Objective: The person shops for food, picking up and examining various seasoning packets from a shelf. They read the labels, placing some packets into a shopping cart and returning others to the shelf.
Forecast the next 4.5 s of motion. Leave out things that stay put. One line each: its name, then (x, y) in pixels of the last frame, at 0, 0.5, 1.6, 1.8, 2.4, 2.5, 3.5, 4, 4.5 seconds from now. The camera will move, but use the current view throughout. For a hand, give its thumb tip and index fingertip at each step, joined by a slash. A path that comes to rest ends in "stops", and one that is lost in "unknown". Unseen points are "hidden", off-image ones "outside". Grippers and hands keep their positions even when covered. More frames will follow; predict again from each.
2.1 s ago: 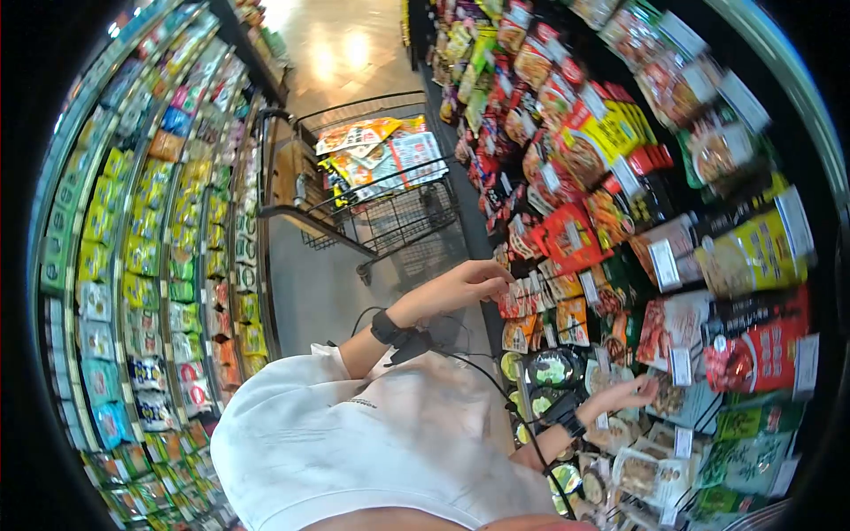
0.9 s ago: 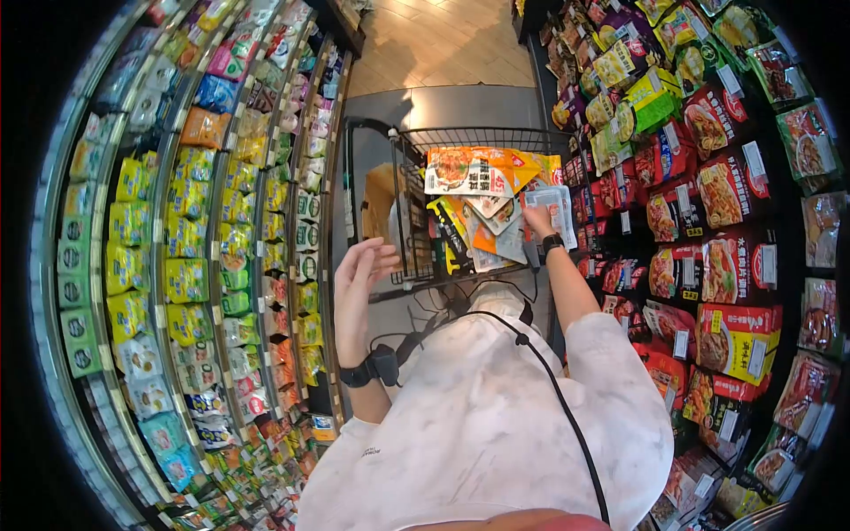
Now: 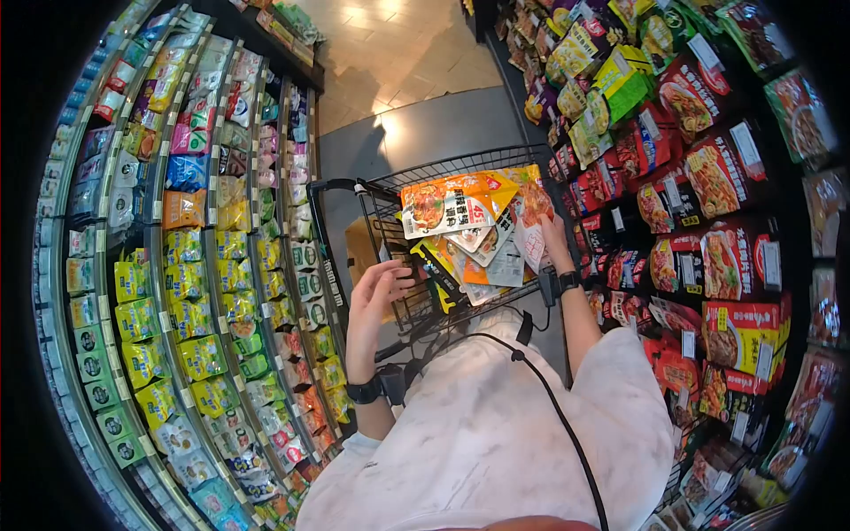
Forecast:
white and orange tomato beef seasoning packet: (531, 223) (508, 340) (625, 527) (637, 522) (700, 485) (703, 483) (706, 470) (730, 423) (731, 438)
left hand: (388, 274)/(400, 264) (428, 371)/(440, 354) (629, 518)/(637, 512) (652, 509)/(664, 500) (712, 487)/(721, 482) (712, 486)/(718, 484) (717, 475)/(718, 477) (716, 471)/(719, 472) outside
right hand: (541, 213)/(538, 207) (546, 333)/(557, 313) (622, 514)/(630, 508) (634, 511)/(638, 507) (694, 491)/(697, 487) (697, 489)/(701, 485) (701, 478)/(706, 476) (713, 437)/(720, 441) (675, 485)/(685, 478)

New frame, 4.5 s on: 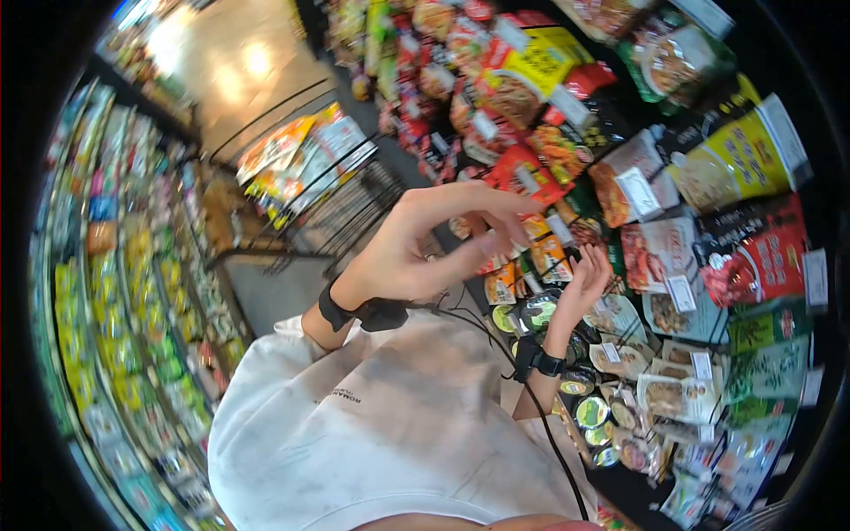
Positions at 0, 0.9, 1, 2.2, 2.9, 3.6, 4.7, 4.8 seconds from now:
white and red braising sauce packet: (344, 141) (344, 141) (344, 141) (331, 127) (297, 120) (291, 218) (607, 359) (619, 345)
left hand: (495, 241)/(529, 208) (117, 336)/(113, 320) (122, 287)/(122, 272) (184, 117)/(189, 118) (207, 162)/(220, 159) (276, 222)/(284, 212) (661, 314)/(679, 263) (668, 308)/(686, 276)
right hand: (586, 261)/(596, 248) (306, 195)/(305, 184) (274, 188)/(273, 179) (324, 137)/(343, 130) (310, 112)/(315, 104) (344, 246)/(395, 214) (604, 384)/(605, 378) (616, 372)/(617, 367)

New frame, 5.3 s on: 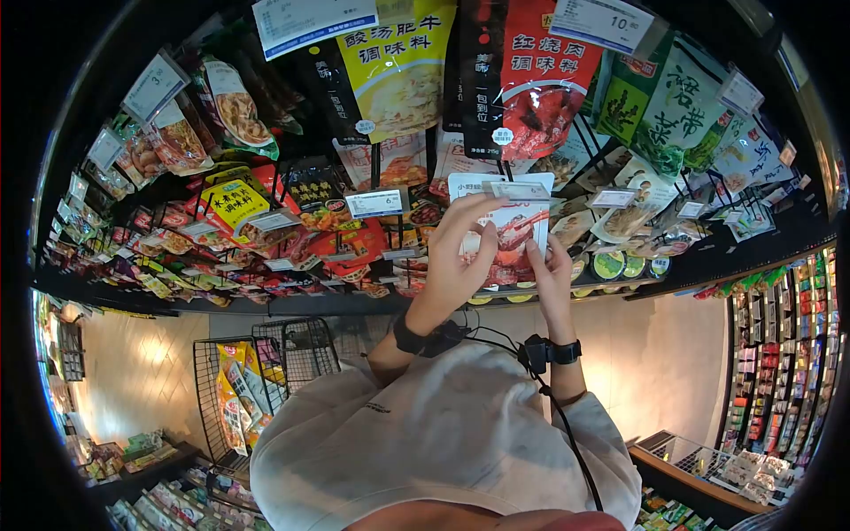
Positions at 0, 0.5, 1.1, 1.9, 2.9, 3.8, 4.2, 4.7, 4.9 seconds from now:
white and red braising sauce packet: (502, 228) (493, 206) (482, 177) (479, 165) stops
left hand: (490, 227)/(501, 200) (465, 215)/(474, 208) (489, 204)/(456, 169) (344, 433)/(334, 423) outside outside outside (238, 530)/(236, 526) (244, 527)/(242, 520)
right hand: (532, 245)/(529, 237) (519, 222)/(516, 216) (503, 201)/(527, 164) (432, 306)/(429, 311) (269, 472)/(271, 474) (279, 453)/(279, 450) (267, 459)/(270, 456) (206, 473)/(208, 475) (209, 487)/(207, 483)

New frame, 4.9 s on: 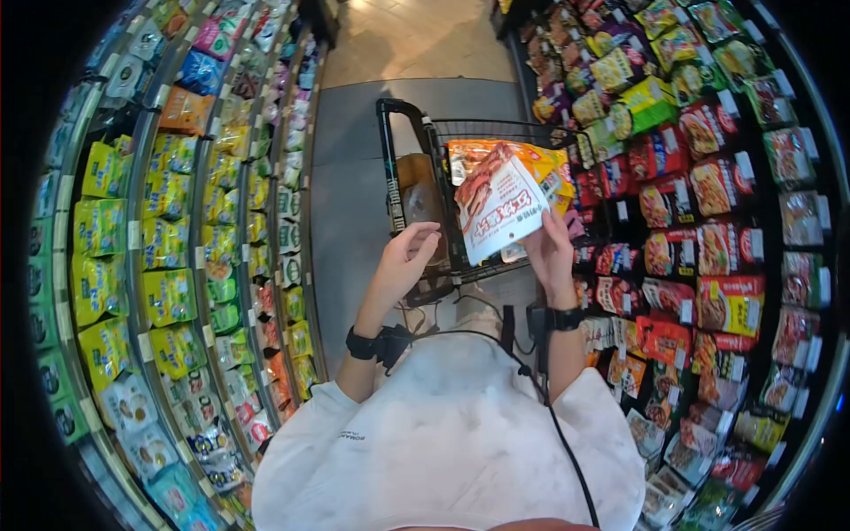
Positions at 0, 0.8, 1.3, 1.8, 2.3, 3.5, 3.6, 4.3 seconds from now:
white and red braising sauce packet: (501, 202) (567, 438) (626, 487) (643, 481) (680, 471) (707, 447) (705, 444) (699, 440)
left hand: (437, 240)/(436, 226) (553, 421)/(556, 410) (633, 481)/(637, 473) (682, 474)/(700, 465) (696, 479)/(713, 474) (705, 446)/(722, 422) (706, 447)/(719, 422) (708, 433)/(709, 421)
right hand: (547, 213)/(531, 193) (583, 447)/(585, 436) (609, 487)/(618, 477) (637, 491)/(636, 489) (673, 479)/(675, 476) (694, 450)/(699, 459) (693, 443)/(700, 450) (694, 443)/(698, 445)

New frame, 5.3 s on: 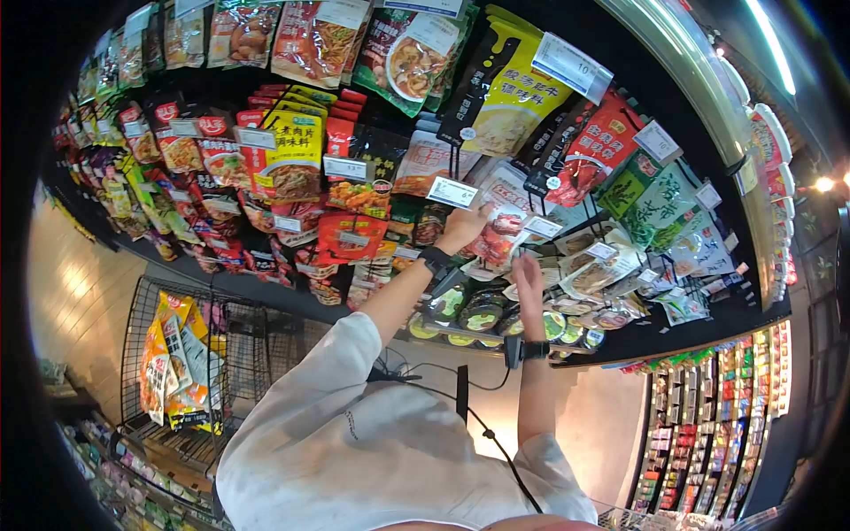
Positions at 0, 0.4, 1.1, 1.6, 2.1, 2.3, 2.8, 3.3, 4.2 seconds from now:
left hand: (494, 207)/(477, 195) (490, 203)/(479, 194) (439, 318)/(438, 304) (254, 499)/(247, 487) outside outside outside outside (161, 517)/(158, 513)
right hand: (517, 264)/(520, 255) (552, 348)/(545, 342) (562, 376)/(555, 375) (396, 395)/(388, 396) (246, 496)/(247, 495) (226, 490)/(228, 489) (213, 436)/(212, 434) (218, 436)/(218, 433) (220, 432)/(220, 427)

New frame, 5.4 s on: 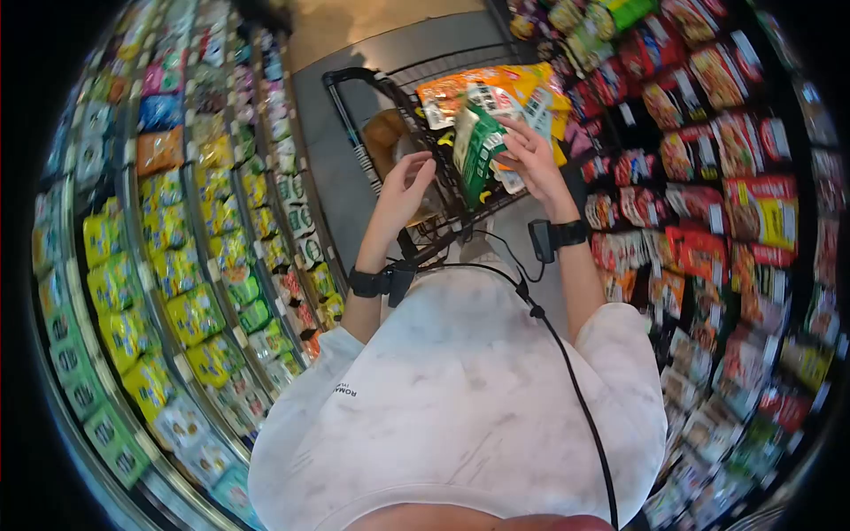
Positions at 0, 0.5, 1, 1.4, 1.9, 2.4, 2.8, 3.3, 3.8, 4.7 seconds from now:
green Knorr seasoning packet: (478, 150) (477, 204) (570, 300) (588, 321) (640, 344) (633, 367) (634, 393) (667, 400) (668, 354) (692, 314)
left hand: (428, 161)/(431, 152) (468, 200)/(474, 187) (557, 286)/(568, 277) (566, 321)/(581, 305) (634, 333)/(640, 328) (641, 345)/(640, 348) (641, 375)/(642, 377) (671, 381)/(672, 379) (720, 401)/(723, 393) (751, 450)/(761, 447)
right hand: (499, 138)/(490, 122) (537, 278)/(525, 245) (625, 424)/(632, 423) (613, 441)/(617, 441) (607, 419)/(597, 409) (623, 400)/(624, 383) (621, 412)/(627, 402) (656, 419)/(660, 407) (666, 369)/(668, 362) (693, 329)/(696, 322)

